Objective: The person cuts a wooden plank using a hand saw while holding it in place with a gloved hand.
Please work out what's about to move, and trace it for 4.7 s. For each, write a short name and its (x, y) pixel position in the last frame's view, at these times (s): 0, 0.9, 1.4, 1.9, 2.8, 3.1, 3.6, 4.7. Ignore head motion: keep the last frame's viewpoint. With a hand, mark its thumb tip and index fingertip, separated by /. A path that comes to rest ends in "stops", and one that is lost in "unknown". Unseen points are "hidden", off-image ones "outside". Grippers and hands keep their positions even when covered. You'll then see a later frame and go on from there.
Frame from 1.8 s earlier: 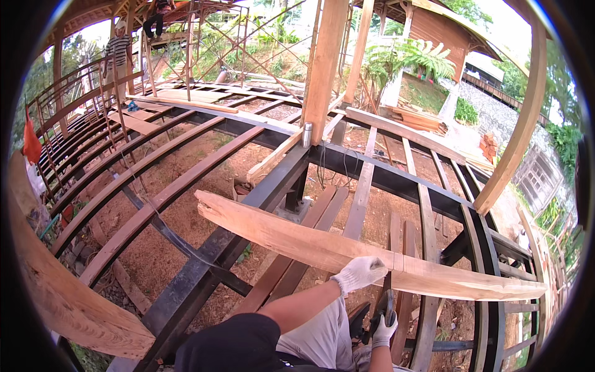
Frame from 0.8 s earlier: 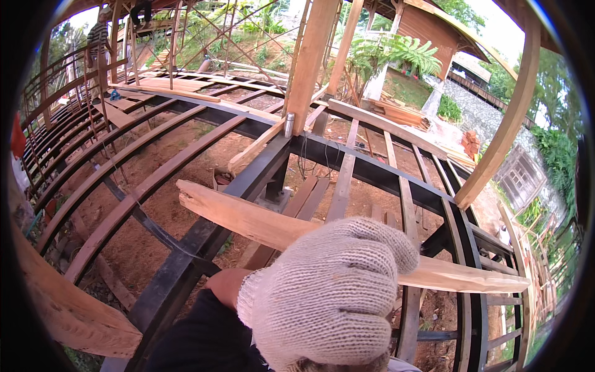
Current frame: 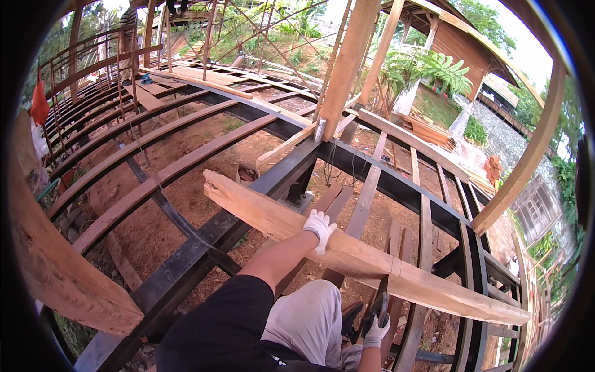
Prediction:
left hand: (325, 247)/(334, 226) (319, 250)/(332, 223) (318, 252)/(329, 224) (321, 251)/(332, 224) (323, 253)/(331, 225) (326, 255)/(329, 227) (328, 254)/(331, 226) (364, 269)/(371, 241)

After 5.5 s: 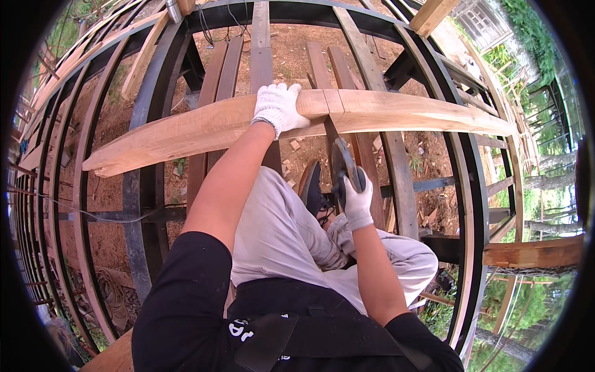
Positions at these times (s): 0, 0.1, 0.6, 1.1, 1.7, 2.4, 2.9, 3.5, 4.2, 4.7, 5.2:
hand saw with black handle: (340, 155) (339, 176) (332, 145) (344, 136) (338, 136) (332, 141) (335, 157) stops
left hand: (302, 122)/(293, 91) (297, 124)/(286, 93) (300, 122)/(289, 91) (309, 123)/(298, 91) (310, 121)/(298, 91) (309, 122)/(296, 92) (299, 122)/(289, 84) (198, 107)/(184, 114) (204, 118)/(189, 109) (208, 136)/(191, 107) (212, 134)/(196, 102)
right hand: (340, 182)/(348, 171) (343, 209)/(347, 199) (336, 171)/(345, 164) (340, 161)/(350, 152) (337, 159)/(345, 151) (331, 164)/(334, 158) (349, 185)/(344, 179) (344, 179)/(342, 179) (342, 187)/(344, 185) (344, 186)/(346, 184) (357, 181)/(358, 177)

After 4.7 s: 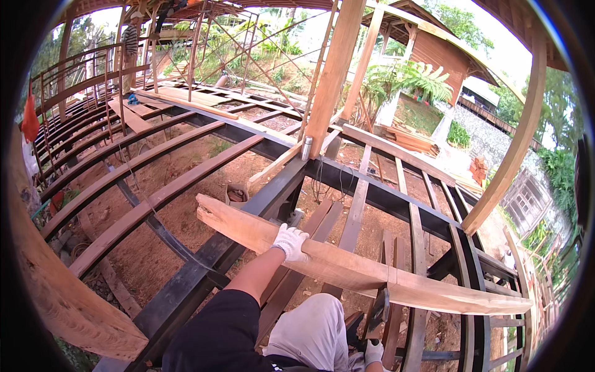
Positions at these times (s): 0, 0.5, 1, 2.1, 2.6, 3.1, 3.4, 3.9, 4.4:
right hand: (368, 340)/(370, 339) (381, 337)/(383, 335) (451, 360)/(453, 351) (378, 312)/(386, 305) stops

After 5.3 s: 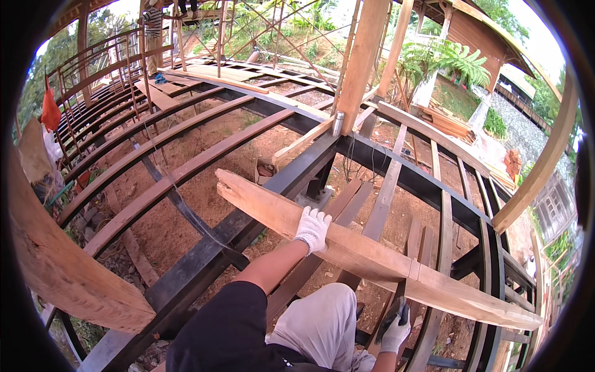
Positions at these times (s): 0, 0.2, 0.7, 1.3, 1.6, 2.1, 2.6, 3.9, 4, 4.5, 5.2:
right hand: (398, 317)/(406, 307) (399, 306)/(407, 295) (400, 309)/(408, 298) stops

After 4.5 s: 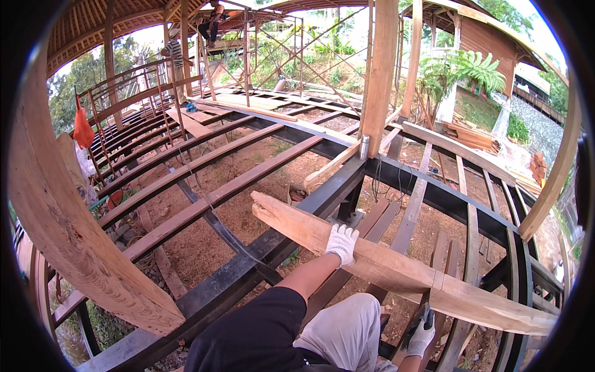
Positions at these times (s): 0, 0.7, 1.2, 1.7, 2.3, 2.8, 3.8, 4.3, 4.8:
hand saw with black handle: (424, 310) (424, 310) (424, 309) (424, 311) (420, 318) (427, 312) (427, 348) (465, 328) (443, 322)
right hand: (421, 320)/(431, 311) (419, 321)/(429, 311) (419, 321)/(430, 310) (419, 323)/(427, 312) (413, 333)/(426, 323) (426, 317)/(434, 308) (423, 366)/(441, 351) (458, 360)/(477, 345) (425, 354)/(443, 343)

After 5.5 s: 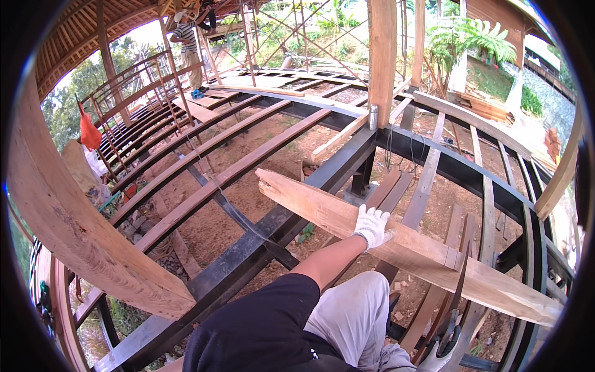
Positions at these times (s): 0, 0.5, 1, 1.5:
left hand: (393, 232)/(385, 214) (395, 232)/(387, 213) (395, 235)/(387, 213) (387, 248)/(389, 213)

